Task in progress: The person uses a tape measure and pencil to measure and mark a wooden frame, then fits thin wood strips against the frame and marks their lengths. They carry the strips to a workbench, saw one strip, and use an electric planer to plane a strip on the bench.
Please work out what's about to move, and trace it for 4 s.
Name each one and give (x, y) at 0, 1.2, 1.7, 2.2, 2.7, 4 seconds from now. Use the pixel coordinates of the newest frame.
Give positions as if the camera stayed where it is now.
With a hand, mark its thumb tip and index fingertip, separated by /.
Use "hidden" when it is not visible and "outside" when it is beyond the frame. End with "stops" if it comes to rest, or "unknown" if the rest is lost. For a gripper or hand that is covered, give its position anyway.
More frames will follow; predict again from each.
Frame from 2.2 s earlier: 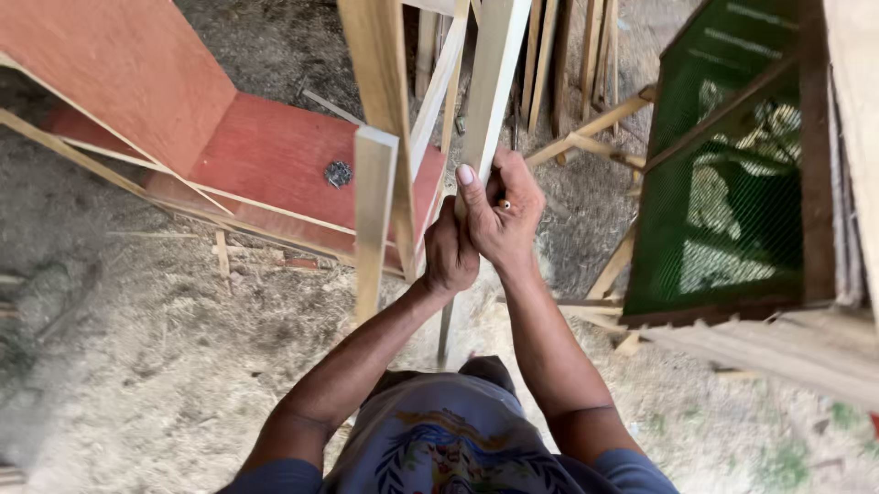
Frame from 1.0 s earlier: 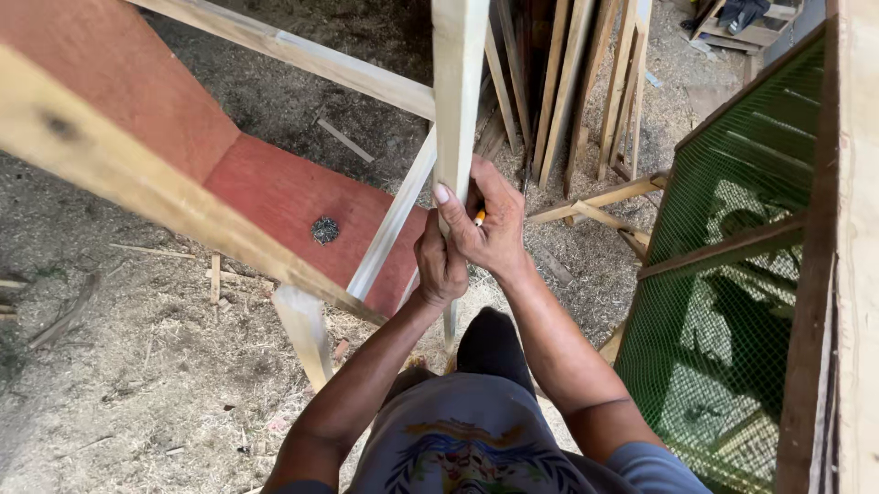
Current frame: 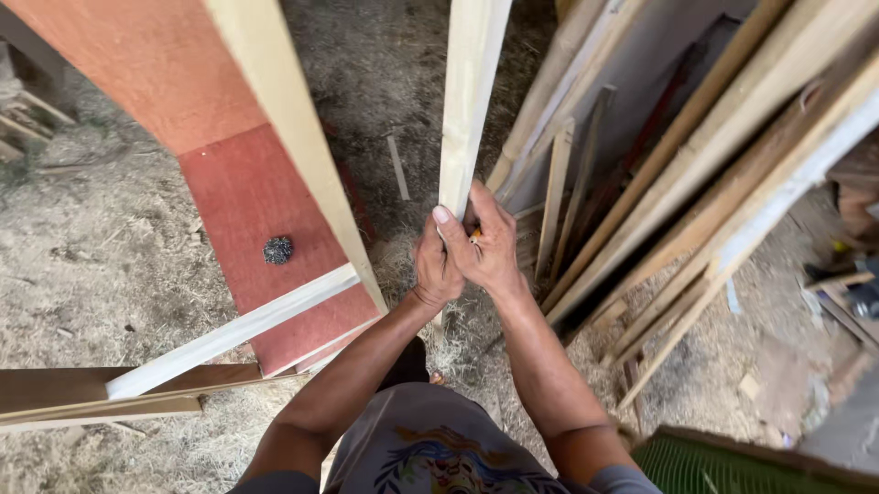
long pale wood strip: (455, 192) (366, 137) (368, 241) (369, 301) (354, 302) (357, 209)
orange pencil: (475, 236) (415, 148) (434, 220) (428, 277) (426, 284) (402, 198)
left hand: (461, 228)/(458, 212) (389, 167)/(378, 163) (398, 251)/(390, 239) (400, 293)/(367, 303) (386, 307)/(363, 317) (379, 256)/(380, 280)
right hand: (439, 211)/(457, 173) (390, 154)/(378, 139) (416, 233)/(399, 220) (416, 300)/(396, 287) (411, 313)/(391, 296) (382, 211)/(375, 219)

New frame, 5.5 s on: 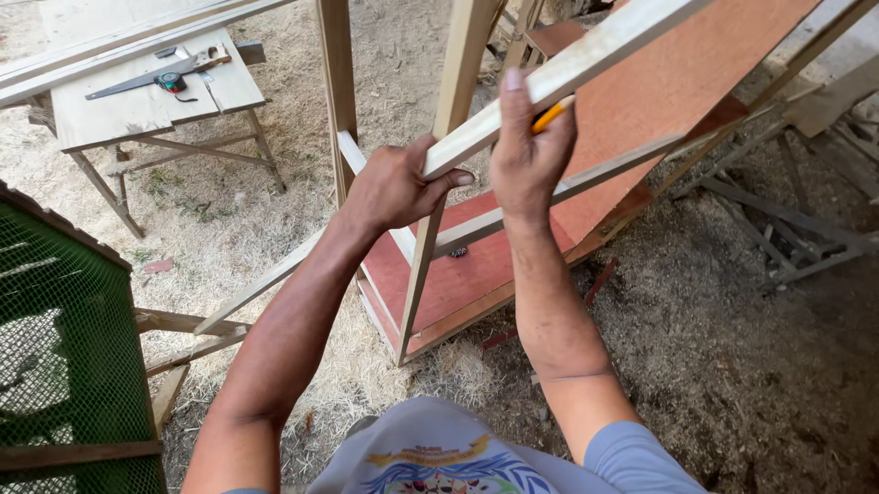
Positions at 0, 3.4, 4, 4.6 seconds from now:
long pale wood strip: (460, 144) hidden (459, 140) (517, 248)
orange pencil: (552, 114) hidden hidden (598, 229)

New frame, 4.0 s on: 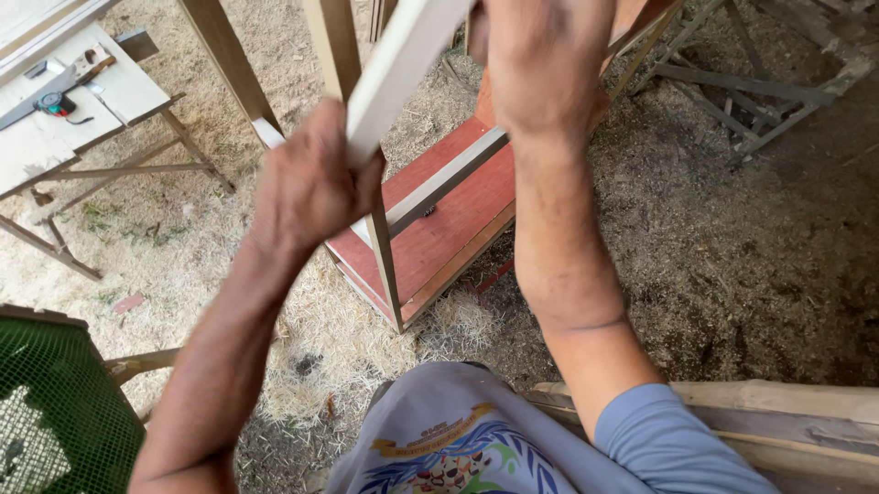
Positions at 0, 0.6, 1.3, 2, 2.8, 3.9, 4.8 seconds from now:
long pale wood strip: (378, 110) (477, 204) (500, 236) (504, 227) (583, 157) (661, 56) (606, 109)
orange pencil: hidden (553, 166) (602, 172) (598, 169) (662, 107) (743, 1) (680, 87)
left hand: (362, 144)/(341, 135) (433, 261)/(421, 245) (461, 288)/(442, 286) (459, 278)/(444, 280) (534, 218)/(515, 227) (615, 126)/(601, 127) (630, 119)/(617, 115)

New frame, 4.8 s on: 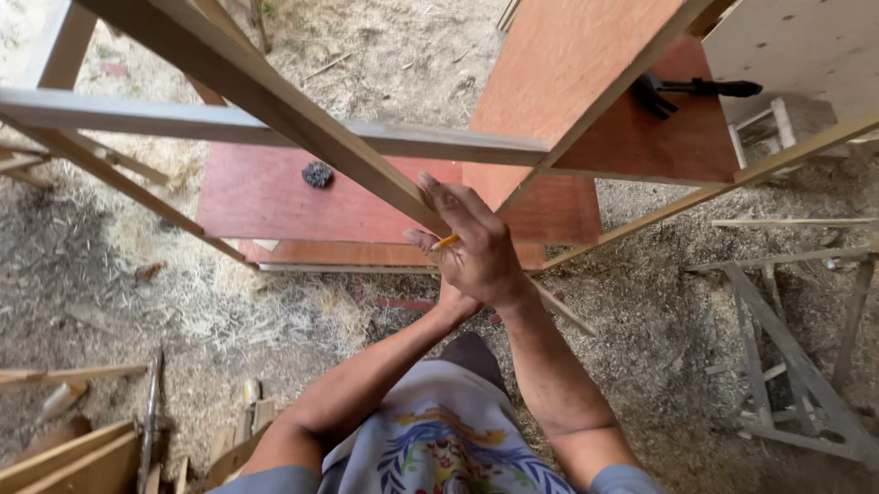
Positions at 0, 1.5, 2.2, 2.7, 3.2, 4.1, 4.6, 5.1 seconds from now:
long pale wood strip: (419, 209) (565, 168) (551, 146) (506, 145) (468, 143) (466, 140) (462, 140) (459, 145)
orange pencil: (445, 243) (631, 175) (646, 144) (652, 147) (674, 149) stops
left hand: (497, 255)/(494, 240) (549, 149)/(551, 160) (533, 132)/(533, 164) (512, 158)/(472, 124) (504, 157)/(474, 134) (481, 134)/(475, 130) (478, 135)/(473, 132) (484, 139)/(477, 136)
right hand: (413, 234)/(430, 174) (646, 192)/(628, 169) (659, 162)/(650, 138) (664, 166)/(662, 141) (675, 171)/(679, 145) (673, 168)/(679, 142) (672, 168)/(677, 143) (661, 173)/(676, 145)

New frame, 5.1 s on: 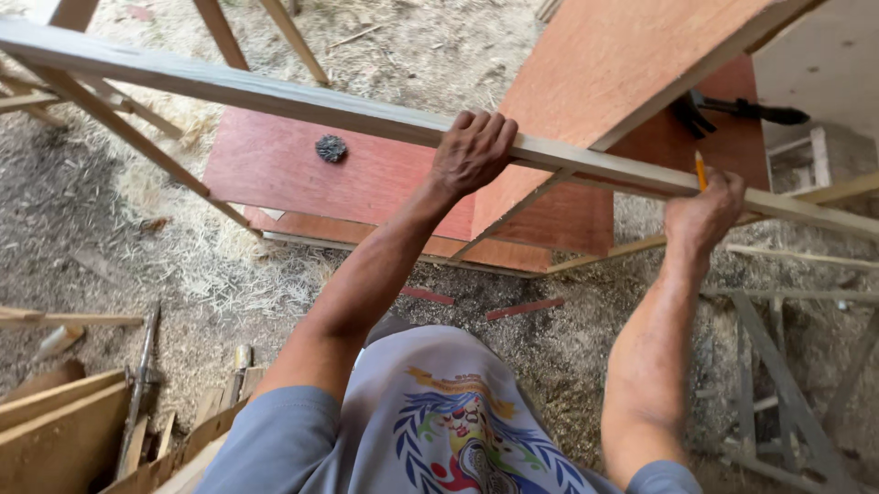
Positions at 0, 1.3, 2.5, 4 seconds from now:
long pale wood strip: (481, 139) (502, 145) (500, 144) (707, 307)
orange pencil: (700, 172) (603, 192) (598, 190) (752, 321)
left hand: (508, 137)/(500, 133) (506, 148)/(485, 136) (505, 142)/(482, 139) (694, 329)/(669, 310)
right hand: (687, 195)/(707, 167) (589, 168)/(599, 168) (586, 165)/(597, 163) (727, 304)/(721, 305)

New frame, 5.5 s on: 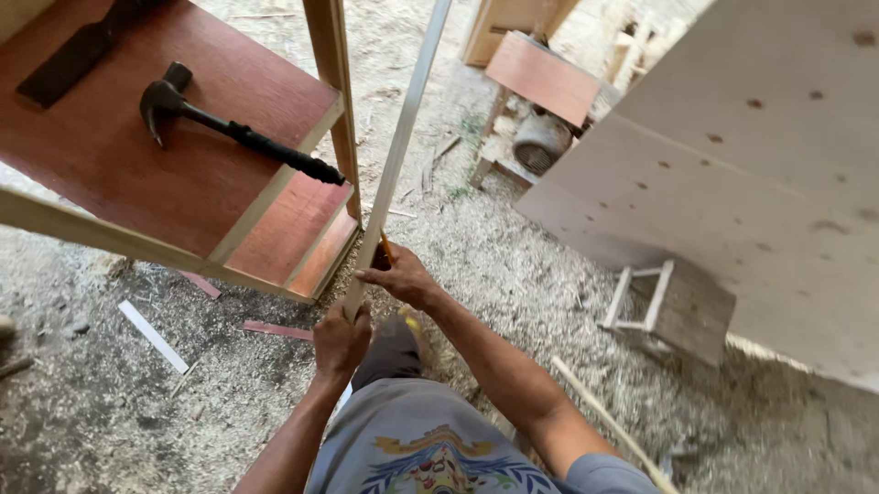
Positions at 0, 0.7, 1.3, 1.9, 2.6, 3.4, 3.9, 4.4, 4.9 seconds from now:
long pale wood strip: (360, 281) (397, 146) (380, 57) outside outside outside outside outside outside
orange pencil: (386, 250) (418, 105) (385, 21) outside outside outside outside outside outside
left hand: (364, 306)/(353, 311) (409, 154)/(396, 167) (390, 59)/(385, 74) outside outside outside outside outside outside
right hand: (357, 276)/(365, 264) (399, 125)/(404, 125) (376, 36)/(376, 38) outside outside outside outside outside outside

